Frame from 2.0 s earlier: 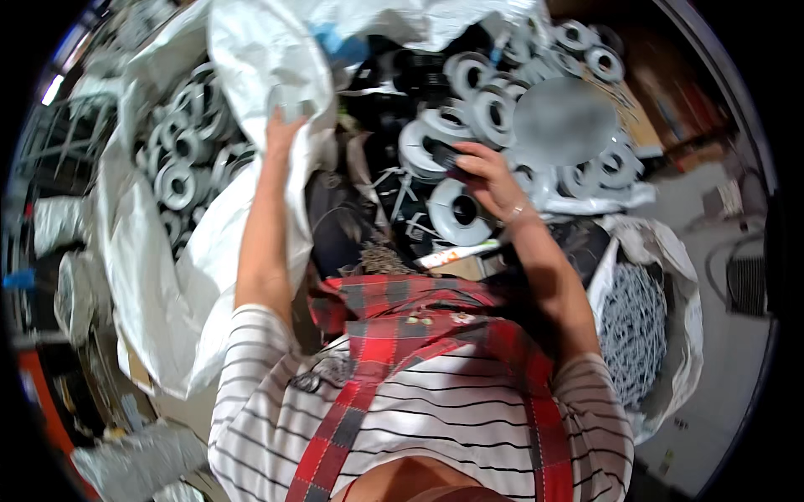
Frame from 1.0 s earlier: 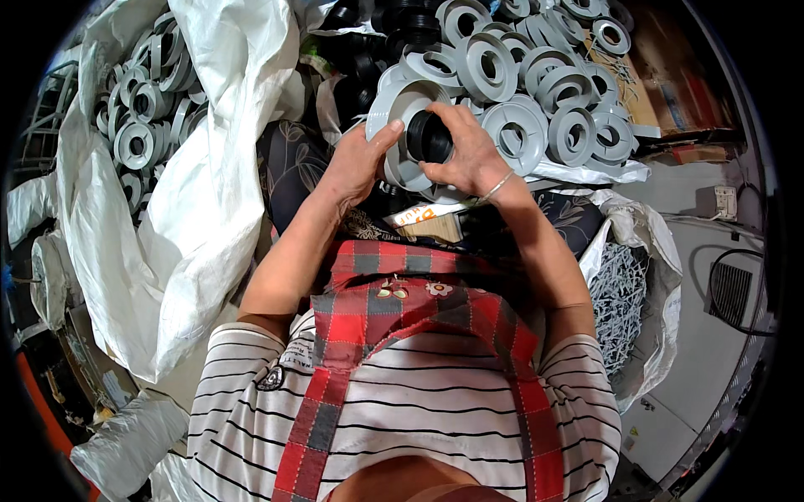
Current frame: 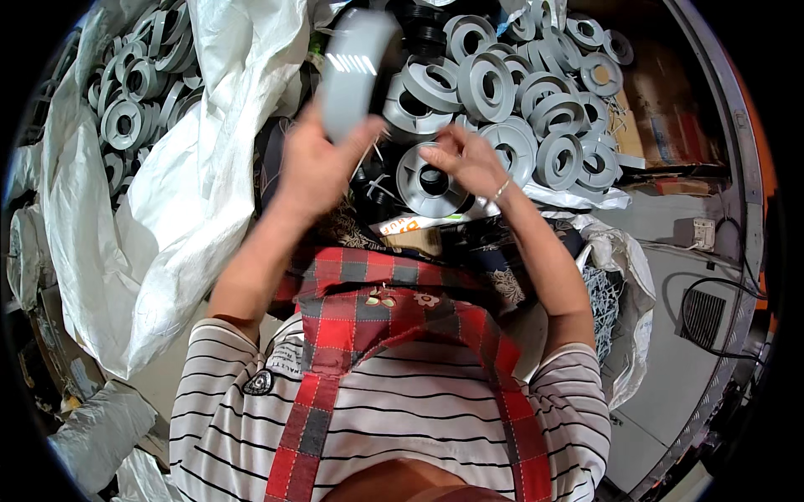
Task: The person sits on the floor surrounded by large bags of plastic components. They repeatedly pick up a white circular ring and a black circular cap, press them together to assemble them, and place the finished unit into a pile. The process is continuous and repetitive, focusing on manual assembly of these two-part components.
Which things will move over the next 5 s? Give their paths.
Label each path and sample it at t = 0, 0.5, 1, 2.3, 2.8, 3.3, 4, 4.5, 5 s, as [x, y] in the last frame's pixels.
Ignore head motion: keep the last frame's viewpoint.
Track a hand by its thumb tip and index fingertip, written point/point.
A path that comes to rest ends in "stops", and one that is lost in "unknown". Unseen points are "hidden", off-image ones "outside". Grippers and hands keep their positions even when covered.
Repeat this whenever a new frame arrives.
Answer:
light grey plastic ring: [486, 87] [417, 72] [361, 75] [429, 129] [420, 155] [415, 110] hidden hidden hidden
black threaded cap: hidden hidden [428, 28] [441, 134] [430, 154] [427, 116] hidden hidden hidden
light grey plastic ring: [431, 85] [431, 85] [431, 85] [431, 85] [431, 85] [431, 85] [431, 85] [434, 80] [420, 105]
black threaded cap: hidden hidden hidden [448, 70] [448, 70] [448, 70] [462, 71] [470, 70] [438, 107]
left hand: [376, 124]/[359, 99] [387, 63]/[373, 74] [359, 51]/[361, 61] [414, 103]/[427, 112] [403, 119]/[416, 130] [406, 118]/[410, 102] outside [424, 80]/[414, 85] [410, 105]/[421, 97]
right hand: [423, 152]/[440, 139] [422, 123]/[425, 83] [444, 46]/[449, 33] [452, 161]/[430, 106] [454, 173]/[413, 140] [421, 117]/[438, 106] [463, 70]/[478, 64] [472, 86]/[474, 84] [438, 133]/[439, 80]

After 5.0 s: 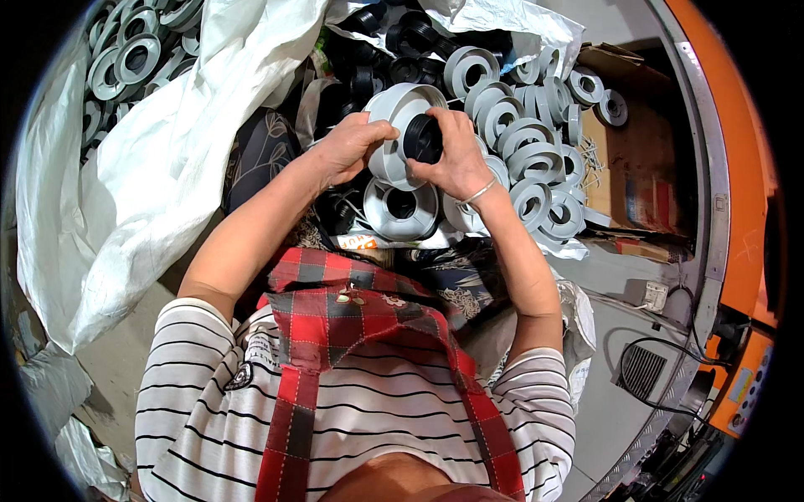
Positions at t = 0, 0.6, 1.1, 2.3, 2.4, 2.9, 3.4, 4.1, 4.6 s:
light grey plastic ring: hidden hidden [401, 125] [396, 82] [400, 92] [398, 133] [350, 13] hidden hidden
black threaded cap: hidden hidden hidden [418, 87] [422, 93] [419, 136] [382, 11] hidden hidden
light grey plastic ring: hidden hidden [385, 137] [385, 137] [385, 137] [385, 132] [385, 127] [371, 102] [367, 91]
left hand: [397, 131]/[409, 125] [394, 147]/[406, 136] outside [394, 64]/[405, 77] [394, 76]/[403, 88] [392, 112]/[405, 120] [368, 54]/[352, 34] [364, 93]/[370, 100] [371, 85]/[381, 87]
right hand: [416, 163]/[431, 111] [409, 159]/[426, 141] [429, 116]/[448, 113] [417, 80]/[427, 86] [407, 119]/[434, 79] [417, 162]/[424, 99] [415, 114]/[410, 136] [402, 75]/[408, 90] [393, 113]/[403, 111]

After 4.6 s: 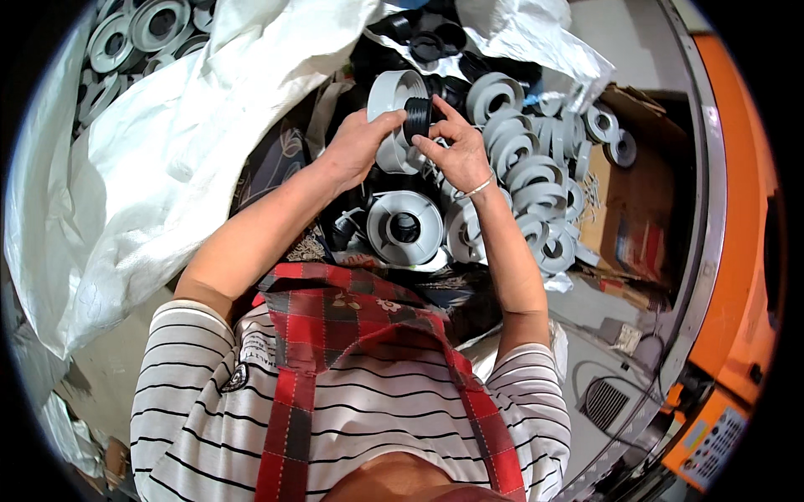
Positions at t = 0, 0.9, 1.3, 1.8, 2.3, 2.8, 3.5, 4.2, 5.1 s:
light grey plastic ring: [397, 120] [420, 187] [409, 161] hidden hidden hidden hidden hidden hidden
black threaded cap: [418, 118] [445, 178] [433, 168] hidden hidden hidden hidden hidden hidden
light grey plastic ring: [404, 227] [404, 227] [404, 227] [407, 228] [398, 100] [404, 104] [426, 161] [444, 161] [476, 104]
black threaded cap: hidden hidden hidden hidden [445, 98] [430, 133] [429, 165] [449, 171] [478, 136]
left hand: [402, 114]/[411, 116] [420, 183]/[434, 175] [415, 183]/[419, 179] [426, 16]/outside [395, 103]/[393, 107] [367, 115]/[366, 91] [413, 154]/[417, 145] [435, 171]/[436, 158] [449, 166]/[435, 80]
right hand: [417, 143]/[427, 141] [429, 199]/[453, 150] [437, 213]/[433, 192] [418, 223]/[435, 199] [447, 93]/[456, 100] [435, 126]/[424, 120] [412, 188]/[443, 143] [423, 180]/[452, 149] [456, 157]/[423, 178]

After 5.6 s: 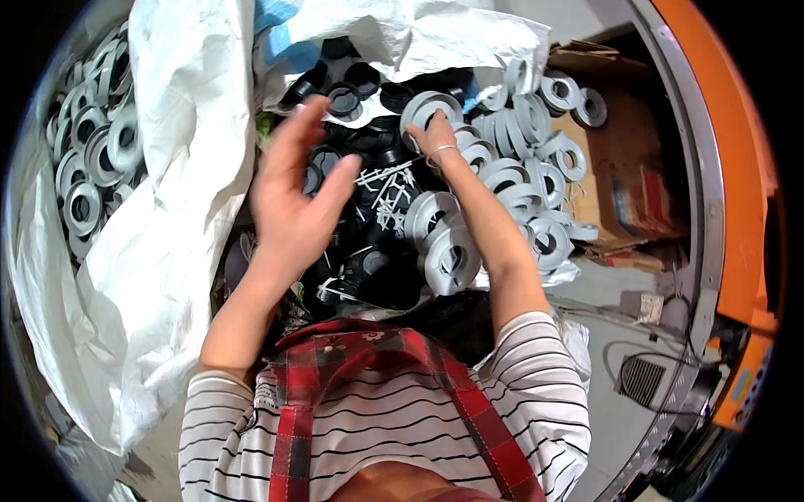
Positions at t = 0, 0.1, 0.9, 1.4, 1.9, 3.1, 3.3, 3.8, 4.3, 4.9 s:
light grey plastic ring: [431, 119] [430, 119] [320, 147] [376, 169] [396, 212] hidden hidden hidden hidden hidden
black threaded cap: hidden hidden [371, 140] [396, 162] [416, 202] hidden hidden hidden hidden hidden
light grey plastic ring: hidden hidden hidden hidden hidden [339, 136] [336, 148] [387, 191] [400, 245] [391, 225]
black threaded cap: hidden hidden hidden hidden hidden [450, 90] [442, 96] [408, 185] [419, 245] [414, 232]
left hand: [349, 162]/[321, 104] [362, 155]/[341, 122] [335, 132]/[331, 139] [368, 151]/[377, 152] [396, 190]/[408, 191] [358, 150]/[346, 132] [349, 143]/[346, 143] [384, 189]/[390, 183] [395, 228]/[410, 222] [400, 240]/[398, 233]
right hand: [407, 128]/[438, 113] [398, 132]/[437, 108] [379, 130]/[383, 121] [389, 190]/[402, 134] [410, 208]/[426, 195] [443, 102]/[462, 95] [445, 100]/[451, 87] [404, 214]/[411, 155] [433, 263]/[412, 230] [426, 207]/[412, 248]

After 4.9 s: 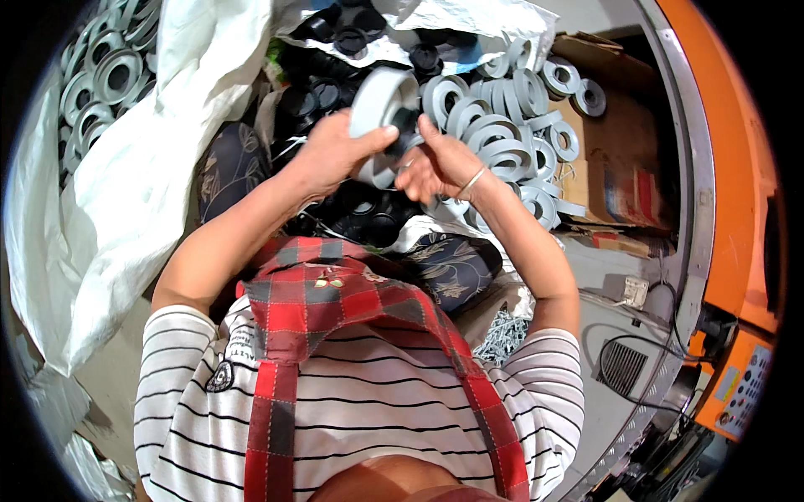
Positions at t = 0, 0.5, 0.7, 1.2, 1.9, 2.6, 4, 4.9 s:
light grey plastic ring: [505, 162] [492, 132] [371, 99] [331, 56] [384, 118] [294, 25] hidden hidden
black threaded cap: hidden hidden hidden [422, 63] [405, 121] [330, 21] hidden hidden
light grey plastic ring: hidden hidden hidden hidden hidden hidden [378, 98] [374, 131]
black threaded cap: hidden hidden hidden hidden hidden hidden [398, 100] [396, 133]
left hand: [390, 130]/[388, 132] [369, 51]/[347, 26] [376, 91]/[366, 107] [367, 66]/[358, 69] [379, 111]/[391, 108] [335, 73]/[309, 49] [365, 86]/[378, 91] [368, 129]/[383, 128]
right hand: [419, 120]/[399, 165] [478, 134]/[512, 125] [384, 159]/[378, 123] [416, 74]/[433, 50] [405, 147]/[399, 95] [425, 114]/[442, 105] [395, 118]/[412, 68] [396, 161]/[396, 105]

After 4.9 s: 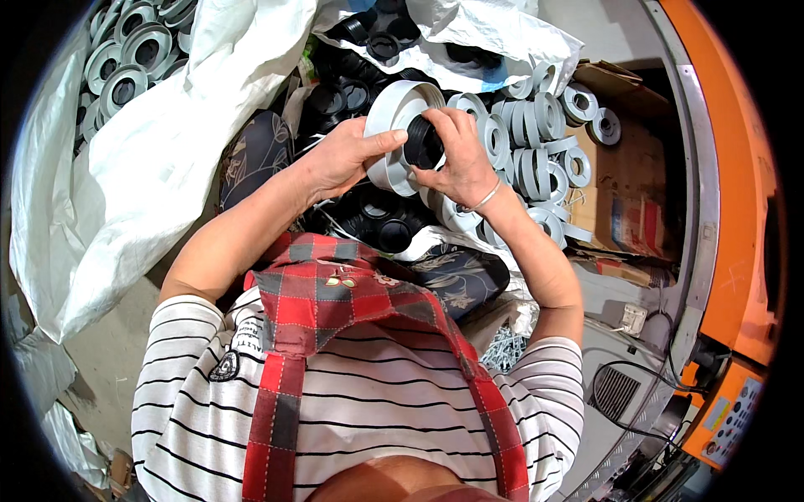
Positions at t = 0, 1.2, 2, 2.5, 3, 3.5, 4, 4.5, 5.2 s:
light grey plastic ring: [404, 137] outside hidden hidden hidden hidden hidden hidden hidden
light grey plastic ring: [466, 113] [464, 108] [350, 85] [398, 131] [390, 124] [385, 125] [380, 119] [377, 129] [387, 110]
black threaded cap: hidden hidden [409, 97] [416, 134] [410, 131] [400, 138] [395, 133] [403, 144] [407, 118]
left hand: [401, 134]/[413, 135] outside [368, 81]/[359, 90] [394, 110]/[403, 118] [397, 117]/[401, 117] [391, 111]/[391, 123] [392, 109]/[390, 119] [374, 97]/[379, 118] [392, 114]/[392, 111]
right hand: [421, 169]/[428, 114] [442, 114]/[455, 115] [403, 105]/[417, 98] [413, 157]/[429, 103] [401, 160]/[424, 130] [396, 163]/[404, 110] [389, 149]/[401, 122] [401, 164]/[408, 116] [424, 113]/[404, 156]

